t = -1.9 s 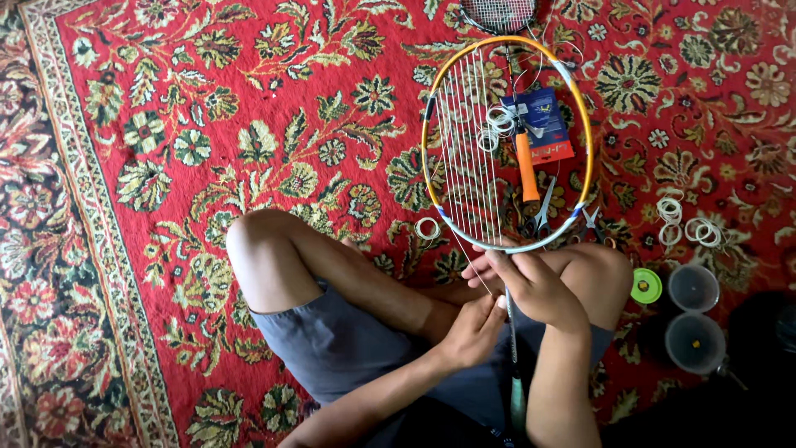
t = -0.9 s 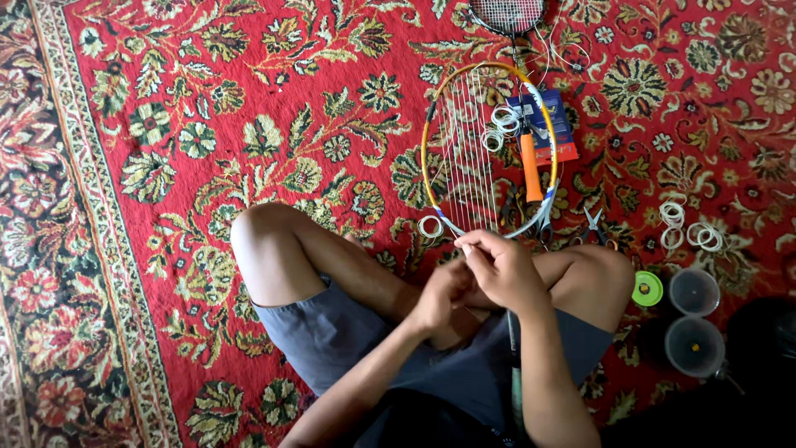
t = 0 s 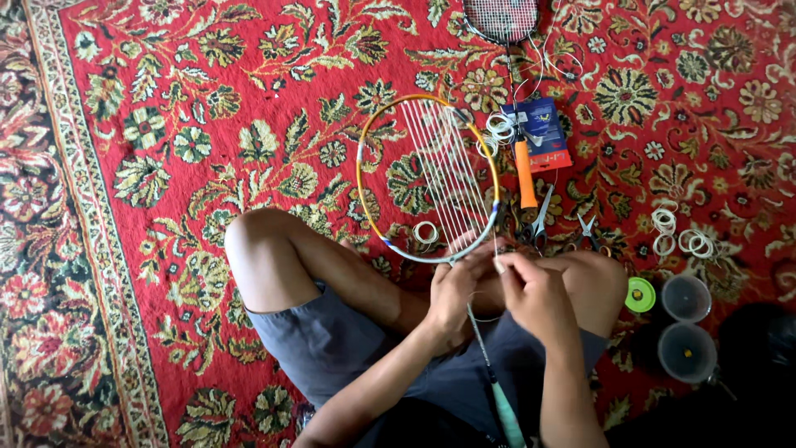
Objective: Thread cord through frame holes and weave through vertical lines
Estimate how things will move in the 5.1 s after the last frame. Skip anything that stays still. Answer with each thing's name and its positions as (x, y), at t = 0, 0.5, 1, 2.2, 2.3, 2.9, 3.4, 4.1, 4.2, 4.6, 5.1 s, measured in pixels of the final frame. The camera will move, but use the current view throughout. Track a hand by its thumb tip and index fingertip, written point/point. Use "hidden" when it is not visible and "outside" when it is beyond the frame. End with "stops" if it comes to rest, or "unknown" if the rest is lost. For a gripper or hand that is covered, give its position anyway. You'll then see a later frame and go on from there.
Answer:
yellow-framed badminton racket: (438, 212) (389, 184) (385, 190) (408, 201) (409, 202) (412, 202) (415, 204) (380, 199) (373, 192) (397, 199) (406, 200)
loose length of white string: (496, 255) (486, 271) (505, 236) (492, 263) (493, 263) (494, 264) (484, 269) (460, 246) (452, 247) (470, 269) (482, 255)
left hand: (481, 249)/(496, 242) (433, 222)/(439, 238) (443, 230)/(447, 233) (468, 248)/(473, 242) (468, 247)/(474, 241) (471, 249)/(478, 243) (471, 247)/(470, 260) (436, 229)/(436, 217) (424, 225)/(425, 219) (453, 238)/(456, 232) (464, 245)/(471, 242)
right hand: (500, 271)/(495, 267) (513, 283)/(503, 286) (552, 215)/(558, 210) (477, 230)/(472, 223) (475, 229)/(472, 223) (476, 232)/(471, 228) (474, 238)/(469, 224) (479, 263)/(487, 290) (484, 267)/(496, 297) (490, 260)/(497, 282) (486, 220)/(470, 220)

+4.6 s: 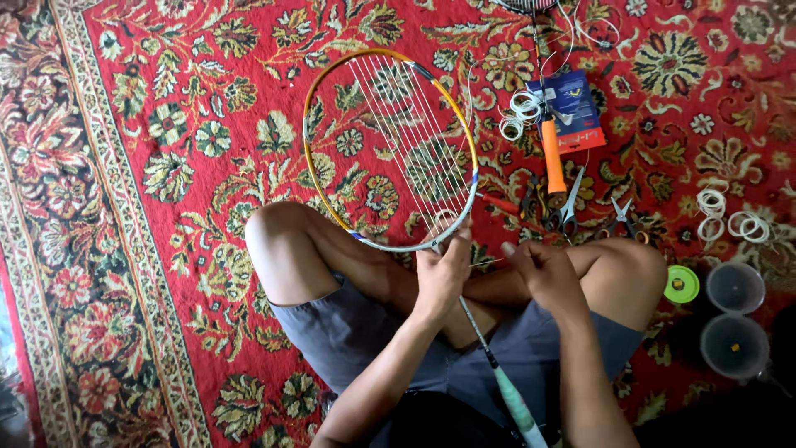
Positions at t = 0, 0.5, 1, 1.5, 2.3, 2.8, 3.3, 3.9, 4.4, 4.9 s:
yellow-framed badminton racket: (409, 192) (418, 192) (419, 191) (418, 192) (421, 191) (396, 192) (391, 192) (404, 192) (406, 191) (372, 190)
loose length of white string: (489, 261) (500, 249) (494, 230) (493, 244) (492, 230) (494, 242) (474, 243) (478, 220) (473, 223) (478, 235)
left hand: (469, 231)/(472, 224) (481, 238)/(488, 234) (480, 234)/(488, 234) (482, 241)/(489, 240) (484, 242)/(491, 243) (459, 224)/(460, 218) (449, 220)/(449, 216) (467, 235)/(471, 232) (468, 239)/(470, 242) (428, 224)/(428, 219)
right hand: (510, 252)/(518, 274) (504, 212)/(486, 212) (498, 219)/(494, 180) (489, 216)/(486, 210) (490, 235)/(492, 207) (571, 229)/(565, 224) (494, 252)/(510, 272) (486, 209)/(472, 211) (470, 219)/(464, 196) (532, 249)/(525, 258)

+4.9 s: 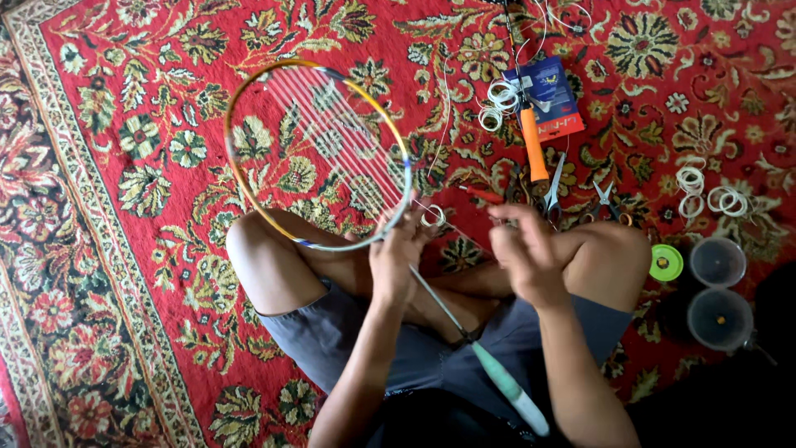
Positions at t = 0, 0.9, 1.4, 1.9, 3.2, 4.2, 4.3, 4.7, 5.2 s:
yellow-framed badminton racket: (351, 190) (389, 192) (381, 189) stops
coil of white racket string: (432, 217) (430, 219) (461, 194) (475, 119) (468, 165) (467, 173) (474, 181) (439, 138) (344, 109)
loose length of white string: (458, 230) (451, 106) stops
left hand: (409, 222)/(409, 217) (425, 196)/(425, 210) (421, 194)/(421, 189) (475, 108)/(478, 119) (456, 145)/(462, 149) (458, 150)/(465, 159) (469, 156)/(473, 162) (443, 127)/(450, 130) (368, 105)/(363, 117)
right hand: (513, 240)/(506, 250) (432, 217)/(440, 208) (471, 189)/(480, 194) (478, 136)/(479, 138) (478, 153)/(466, 135) (488, 164)/(484, 138) (481, 171)/(476, 153) (545, 171)/(553, 193) (565, 151)/(567, 158)

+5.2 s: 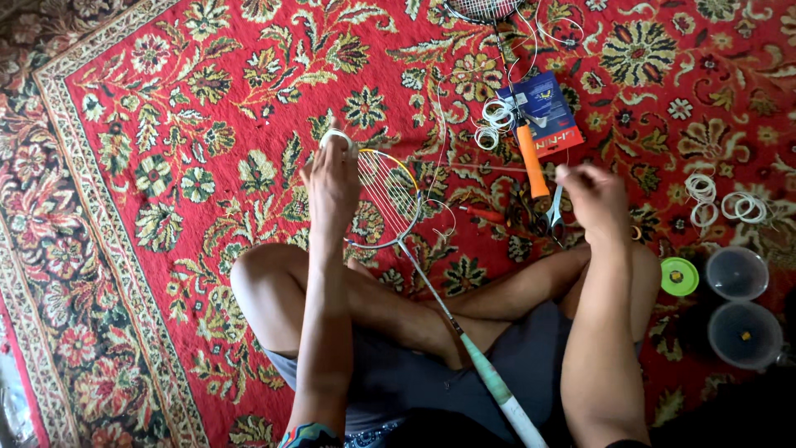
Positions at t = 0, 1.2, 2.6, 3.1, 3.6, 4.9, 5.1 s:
coil of white racket string: (337, 146) (456, 197) (443, 195) (455, 194) (474, 158) (444, 170) (465, 188)
left hand: (356, 144)/(354, 154) (455, 207)/(455, 203) (455, 213)/(456, 205) (464, 203)/(470, 203) (376, 164)/(386, 182) (365, 165)/(368, 161) (473, 208)/(474, 197)
right hand: (560, 172)/(562, 179) (471, 205)/(465, 197) (498, 188)/(495, 159) (468, 202)/(464, 188) (617, 158)/(606, 158) (562, 168)/(566, 176) (483, 188)/(482, 152)

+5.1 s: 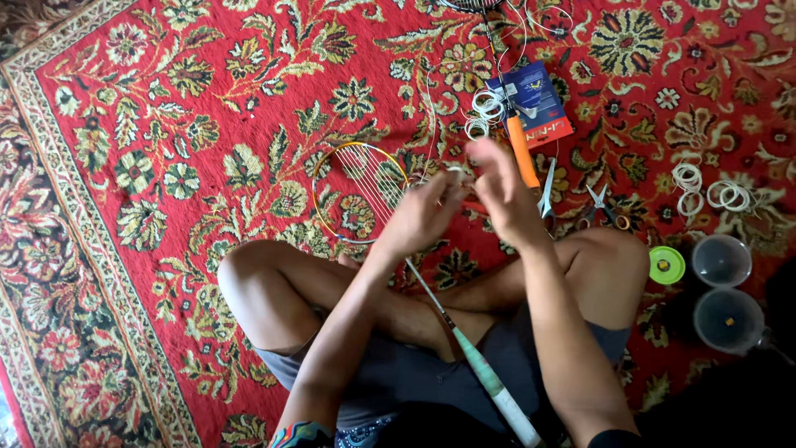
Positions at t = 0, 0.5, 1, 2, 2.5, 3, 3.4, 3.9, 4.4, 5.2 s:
yellow-framed badminton racket: (373, 213) (373, 213) (373, 213) (373, 213) (373, 213) (373, 213) (373, 213) (357, 240) (411, 183) (425, 155)
coil of white racket string: (456, 178) (452, 144) (466, 190) (460, 199) (457, 192) (436, 212) (436, 215) (428, 218) (410, 229) (488, 198)
left hand: (465, 198)/(466, 187) (329, 143)/(341, 145) (477, 205)/(481, 199) (452, 204)/(461, 199) (304, 158)/(309, 168) (360, 186)/(384, 197) (345, 151)/(342, 133) (319, 130)/(330, 120) (331, 152)/(332, 137) (463, 232)/(463, 230)
right hand: (475, 177)/(473, 142) (585, 147)/(576, 142) (491, 179)/(480, 148) (473, 183)/(473, 171) (542, 171)/(536, 178) (454, 216)/(449, 220) (399, 255)/(423, 250) (430, 294)/(435, 298) (481, 265)/(472, 258) (481, 260)/(478, 244)

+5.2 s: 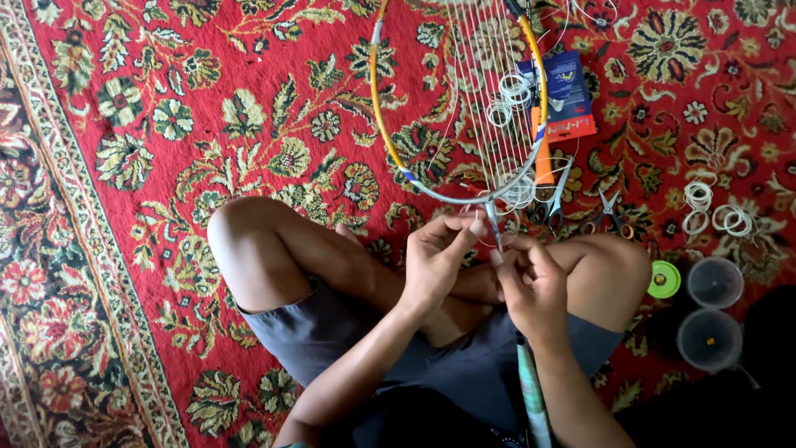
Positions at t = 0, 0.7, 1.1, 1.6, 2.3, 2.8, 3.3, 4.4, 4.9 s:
yellow-framed badminton racket: (473, 137) (472, 147) (470, 147) (464, 156) (469, 231) (459, 234) (460, 235) (472, 225) (490, 148)
coil of white racket string: (516, 192) (505, 196) (525, 204) (515, 219) (485, 256) (476, 265) (477, 267) (485, 262) (489, 241)
left hand: (482, 224)/(482, 221) (483, 228)/(482, 228) (480, 226)/(479, 227) (480, 227)/(476, 217) (400, 149)/(409, 156) (403, 127)/(411, 130) (404, 124)/(413, 124) (231, 63)/(240, 50) (451, 212)/(464, 178)
right hand: (496, 255)/(495, 238) (486, 263)/(492, 255) (486, 265)/(493, 256) (481, 280)/(487, 271) (487, 280)/(499, 309) (487, 293)/(484, 296) (488, 293)/(483, 297) (493, 279)/(499, 293) (501, 226)/(494, 229)

